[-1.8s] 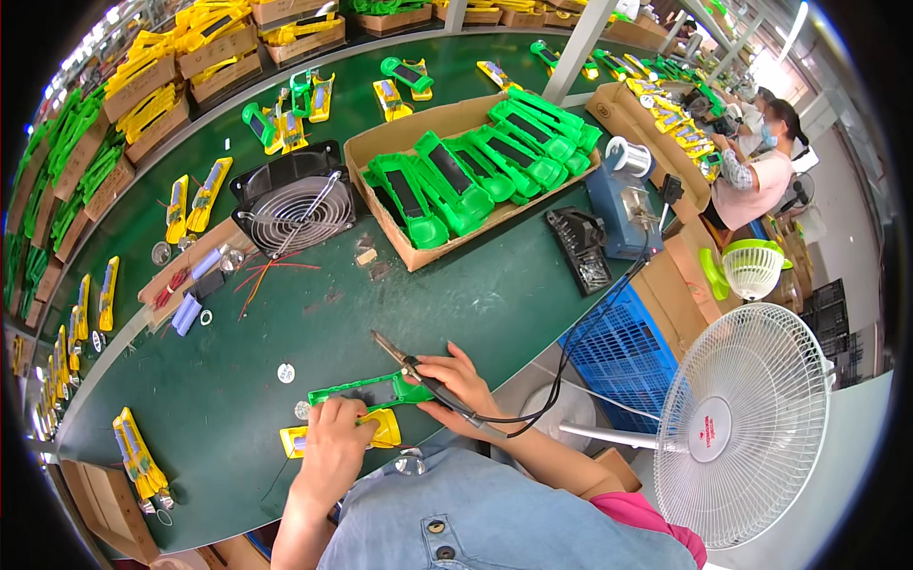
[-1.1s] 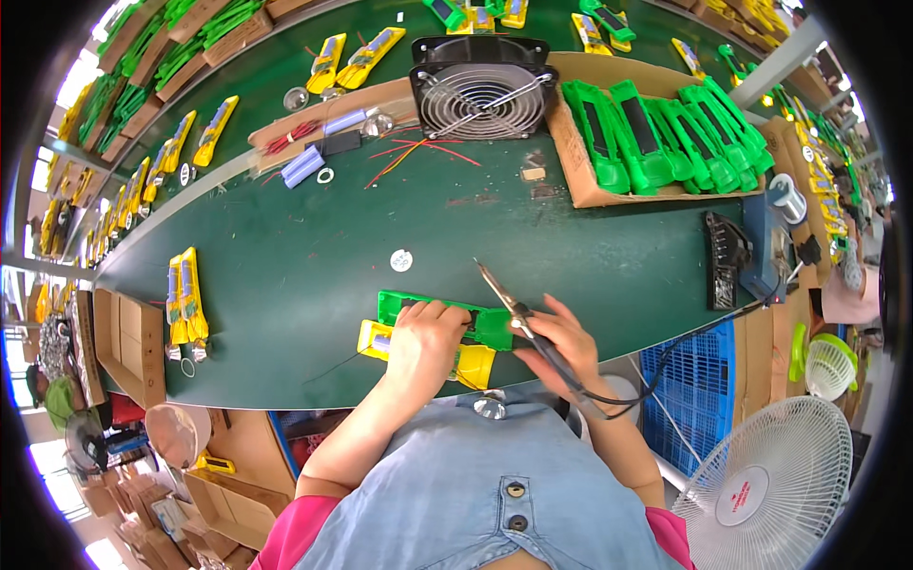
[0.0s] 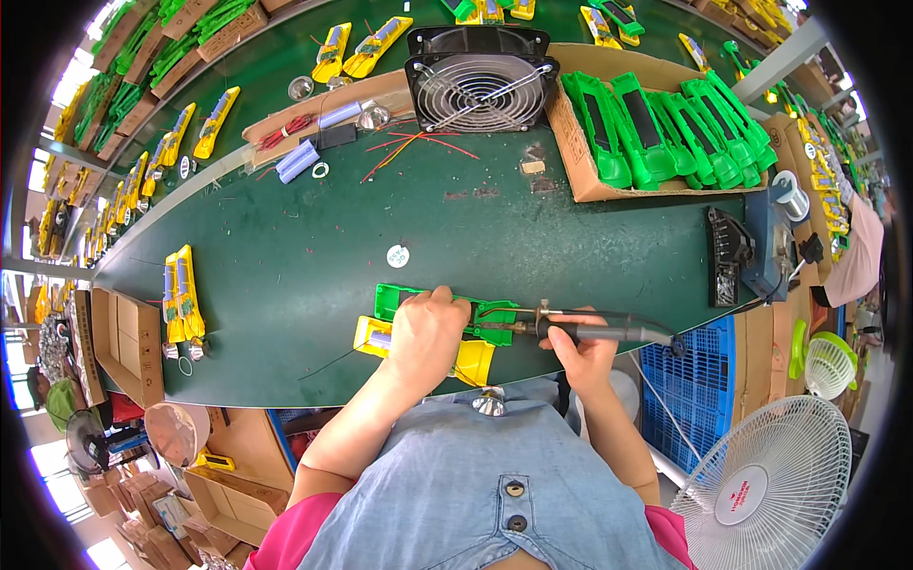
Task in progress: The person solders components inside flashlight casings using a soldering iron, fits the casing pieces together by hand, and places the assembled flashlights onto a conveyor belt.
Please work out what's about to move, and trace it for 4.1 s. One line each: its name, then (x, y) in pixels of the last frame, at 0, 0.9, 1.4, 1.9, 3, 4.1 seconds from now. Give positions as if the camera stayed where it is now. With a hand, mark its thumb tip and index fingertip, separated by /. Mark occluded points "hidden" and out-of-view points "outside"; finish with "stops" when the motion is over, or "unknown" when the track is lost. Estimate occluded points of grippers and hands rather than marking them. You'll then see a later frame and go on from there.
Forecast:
soldering iron: (578, 326) (525, 322) (558, 365) (585, 369) (582, 366) (585, 376)
green flashlight casing half: (447, 312) (460, 280) stops
yellow flashlight casing with electronics: (424, 349) (445, 330) (450, 324) stops
left hand: (457, 320)/(459, 320) (450, 359)/(460, 345) (475, 343)/(478, 334) (462, 338)/(458, 334) (461, 332)/(457, 326) (454, 358)/(468, 341)
right hand: (552, 332)/(560, 316) (501, 363)/(522, 293) (542, 365)/(552, 350) (559, 365)/(570, 348) (566, 364)/(577, 346) (558, 371)/(569, 355)

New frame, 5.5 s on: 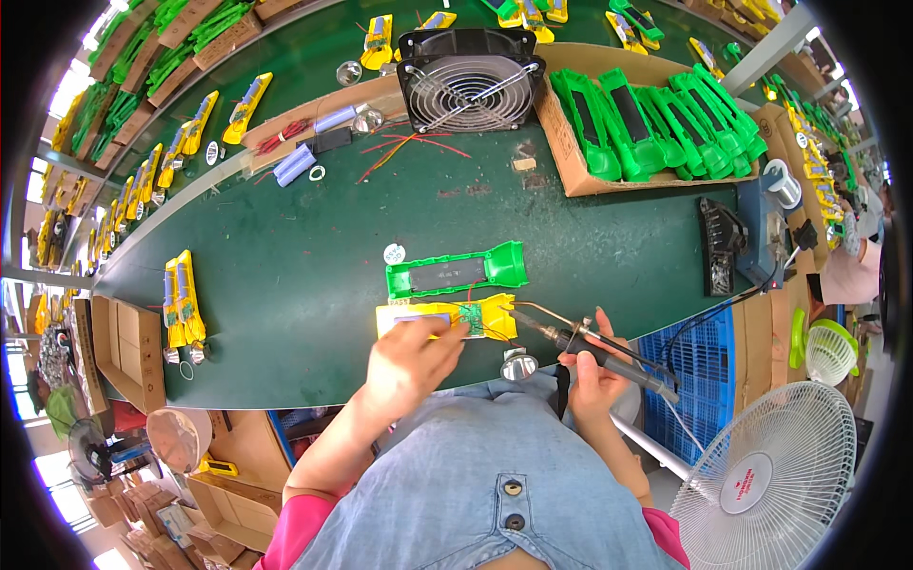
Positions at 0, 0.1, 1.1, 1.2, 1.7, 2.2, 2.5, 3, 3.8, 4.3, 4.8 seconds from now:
soldering iron: (596, 353) (607, 349) (760, 142) (760, 139) (760, 138) (670, 265) (575, 313) (568, 327) (568, 309) (552, 301) (552, 301)
green flashlight casing half: (455, 272) (455, 272) (327, 6) (332, 33) (351, 24) stops
yellow flashlight casing with electronics: (447, 319) (450, 319) (349, 11) (350, 38) (370, 31) stops
green flashlight casing half: hidden hidden (722, 105) (723, 109) (718, 109) (580, 210) (513, 272) (491, 306) (480, 305) stops
yellow flashlight casing with electronics: (377, 43) (377, 43) (377, 43) (377, 43) (390, 32) (435, 324) (430, 328) (435, 338) stops
left hand: (451, 349)/(463, 333) (413, 294)/(412, 264) (334, 40)/(309, 34) (344, 62)/(320, 54) (376, 43)/(398, 14) (456, 350)/(480, 301) (486, 358)/(501, 331) (431, 303)/(435, 295) (429, 309)/(439, 295) (434, 304)/(439, 304) (432, 306)/(439, 304)
right hand: (579, 354)/(590, 335) (597, 349)/(608, 329) (746, 128)/(759, 109) (747, 132)/(763, 112) (749, 139)/(748, 117) (646, 265)/(652, 243) (571, 306)/(577, 290) (551, 332)/(560, 306) (549, 312)/(553, 294) (536, 300)/(535, 290) (531, 305)/(531, 293)

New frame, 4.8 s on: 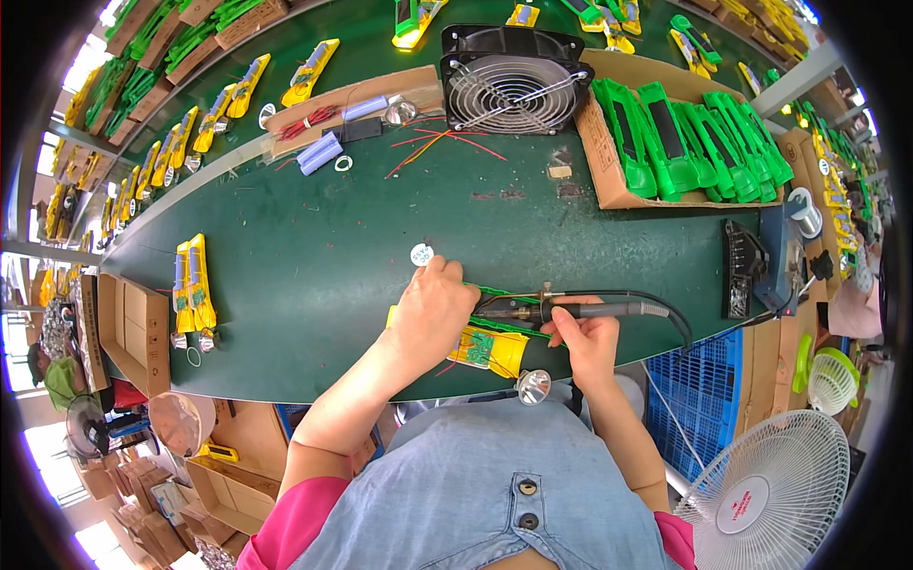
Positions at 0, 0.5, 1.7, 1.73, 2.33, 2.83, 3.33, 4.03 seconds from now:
soldering iron: (578, 311) (612, 356) (566, 333) (570, 335) (609, 311) (607, 323) (524, 349) (549, 310)
green flashlight casing half: (506, 311) (517, 313) (482, 306) (481, 306) (480, 303) (482, 304) (486, 298) (498, 271)
yellow flashlight casing with electronics: (465, 345) (465, 345) (465, 345) (465, 345) (465, 345) (465, 345) (469, 338) (498, 318)
left hand: (457, 307)/(464, 305) (456, 307)/(462, 305) (491, 323)/(500, 316) (491, 322)/(499, 316) (490, 310)/(495, 311) (489, 315)/(494, 312) (485, 313)/(492, 306) (484, 334)/(494, 326)
right hand: (557, 312)/(557, 301) (586, 354)/(604, 331) (543, 344)/(557, 310) (548, 343)/(563, 313) (580, 317)/(589, 299) (584, 325)/(591, 312) (496, 379)/(524, 316) (523, 337)/(549, 278)

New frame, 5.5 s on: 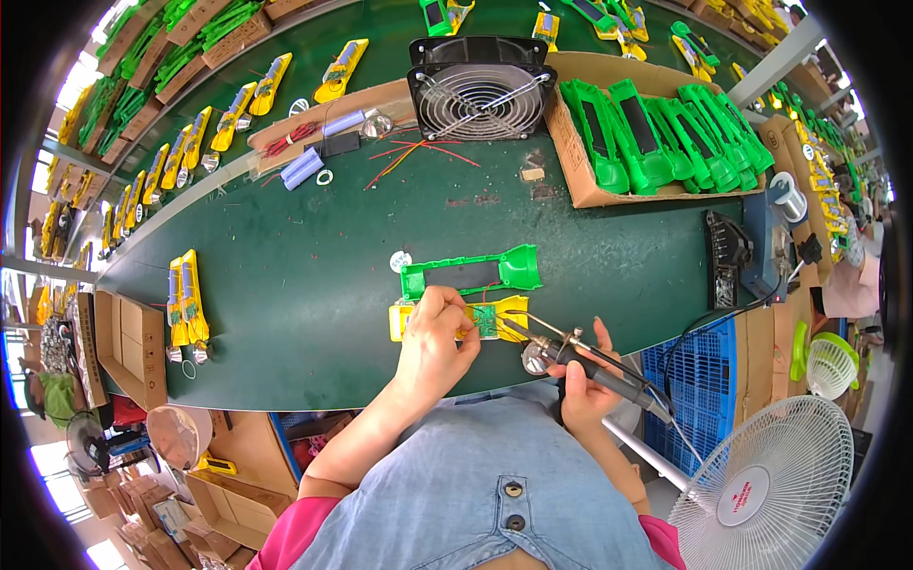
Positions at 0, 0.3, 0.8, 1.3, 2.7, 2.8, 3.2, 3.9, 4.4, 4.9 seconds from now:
soldering iron: (592, 370) (599, 376) (569, 376) (593, 381) (596, 375) (606, 372) (639, 349) (712, 198) (687, 158) (686, 166)
green flashlight casing half: (469, 274) (469, 274) (469, 274) (469, 274) (469, 274) (469, 274) (477, 268) (442, 244) (351, 28) (370, 26)
yellow flashlight casing with electronics: (459, 321) (469, 317) (467, 318) (465, 316) (460, 319) (461, 319) (467, 313) (457, 274) (369, 29) (384, 33)
yellow flashlight casing with electronics: (270, 84) (270, 84) (270, 84) (270, 84) (270, 84) (270, 84) (270, 84) (270, 84) (270, 84) (319, 29)
left hand: (470, 330)/(466, 327) (477, 327)/(473, 322) (395, 357)/(387, 358) (470, 341)/(477, 331) (466, 353)/(481, 333) (467, 354)/(481, 333) (441, 300)/(453, 270) (407, 296)/(379, 275) (367, 55)/(340, 46) (337, 60)/(323, 42)
right hand: (570, 361)/(581, 345) (570, 366)/(580, 350) (539, 368)/(553, 352) (563, 375)/(576, 357) (563, 367)/(571, 351) (576, 361)/(587, 344) (623, 344)/(636, 327) (680, 188)/(709, 154) (670, 193)/(683, 139) (696, 180)/(688, 135)

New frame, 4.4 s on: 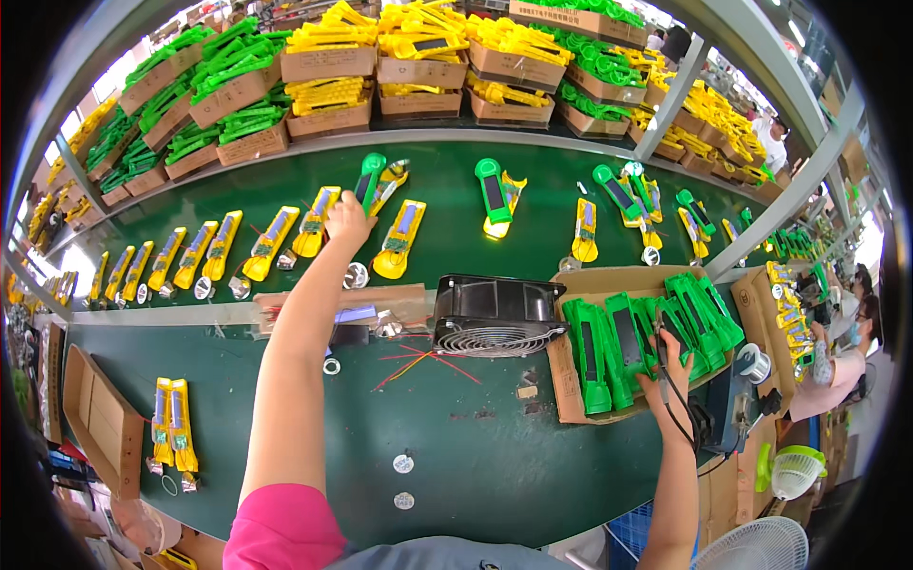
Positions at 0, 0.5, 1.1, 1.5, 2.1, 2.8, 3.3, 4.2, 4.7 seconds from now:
soldering iron: (663, 349) (663, 363) (595, 496) (569, 513) (548, 510) (543, 504) (537, 503) (561, 521) (562, 513)
green flashlight casing half: (368, 184) (400, 198) stops
yellow flashlight casing with electronics: (385, 190) (413, 211) stops
green flashlight casing half: (655, 332) (664, 331) (541, 470) (519, 464) (496, 471) (478, 507) (475, 505) (482, 508) (487, 512)
yellow flashlight casing with electronics: (315, 221) (333, 202) (337, 416) (452, 525) (451, 533) (463, 551) stops
left hand: (377, 212)/(351, 194) (344, 203)/(334, 177) (294, 369)/(285, 353) (429, 518)/(428, 513) (466, 522)/(470, 522) (438, 503)/(438, 504) (437, 502)/(435, 502) (432, 501)/(431, 501) (466, 524)/(469, 516)
right hand: (644, 380)/(663, 333) (669, 373)/(669, 337) (587, 482)/(585, 471) (559, 498)/(569, 490) (541, 505)/(538, 490) (530, 506)/(529, 497) (514, 507)/(515, 497) (534, 528)/(555, 504) (533, 531)/(560, 500)

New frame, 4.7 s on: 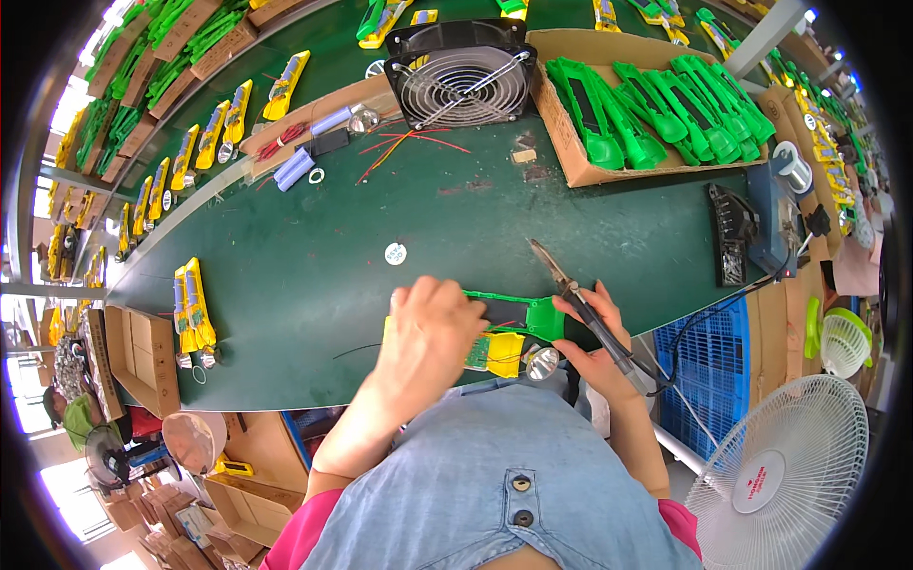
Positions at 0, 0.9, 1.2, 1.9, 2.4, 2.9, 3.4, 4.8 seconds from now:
soldering iron: (589, 316) (563, 317) (597, 336) (597, 311) (611, 340) (527, 343) (557, 300) (591, 353)
green flashlight casing half: (496, 312) (467, 307) (470, 309) (470, 307) (469, 306) (469, 304) (484, 265) (484, 265)
yellow flashlight casing with electronics: (459, 348) (459, 348) (459, 348) (459, 348) (459, 348) (459, 348) (472, 310) (471, 308)
left hand: (473, 329)/(476, 318) (494, 329)/(495, 320) (484, 319)/(488, 315) (481, 315)/(485, 313) unknown
right hand: (559, 342)/(584, 297) (535, 337)/(549, 290) (565, 335)/(577, 311) (576, 313)/(580, 298) (585, 345)/(598, 317) (505, 380)/(522, 317) (534, 334)/(536, 271) (572, 350)/(583, 333)

